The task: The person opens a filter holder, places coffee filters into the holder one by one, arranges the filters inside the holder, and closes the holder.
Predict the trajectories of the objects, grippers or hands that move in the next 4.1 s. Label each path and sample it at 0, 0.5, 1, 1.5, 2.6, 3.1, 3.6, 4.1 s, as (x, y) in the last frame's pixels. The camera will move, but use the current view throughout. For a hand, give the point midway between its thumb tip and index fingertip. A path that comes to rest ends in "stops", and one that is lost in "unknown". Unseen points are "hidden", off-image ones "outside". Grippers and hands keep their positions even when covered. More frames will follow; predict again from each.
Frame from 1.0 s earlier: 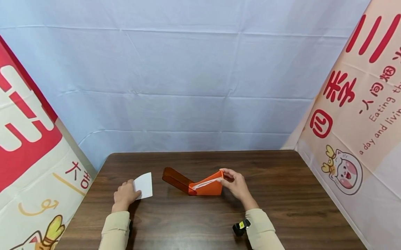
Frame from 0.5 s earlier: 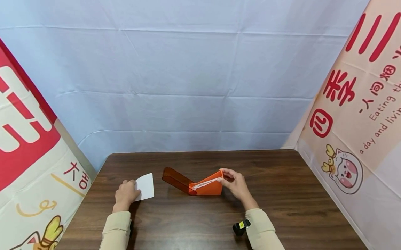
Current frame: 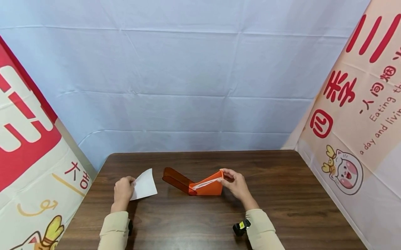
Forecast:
white paper coffee filter: (145, 185) (145, 185) (145, 174) (145, 173) (156, 159) (163, 158) (173, 158) (181, 160)
left hand: (139, 181) (139, 181) (137, 173) (137, 172) (147, 160) (155, 158) (166, 158) (173, 160)

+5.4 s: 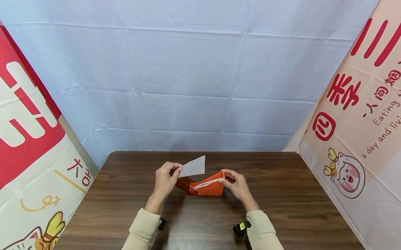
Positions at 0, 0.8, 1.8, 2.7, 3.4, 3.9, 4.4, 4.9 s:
white paper coffee filter: (193, 167) (200, 172) (206, 175) (209, 177) stops
left hand: (187, 167) (193, 170) (201, 174) (204, 177) (205, 179) (205, 180) (205, 182) (205, 179)

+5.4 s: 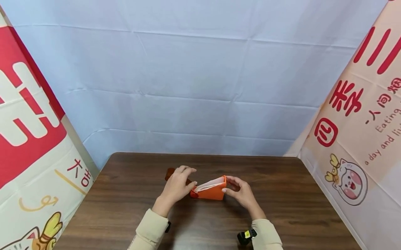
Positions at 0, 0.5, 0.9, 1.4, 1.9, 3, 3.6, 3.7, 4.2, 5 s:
left hand: (201, 177) (185, 174) (180, 174) (180, 177) (181, 178) (195, 176) (204, 177) (206, 177) (210, 177) (217, 178)

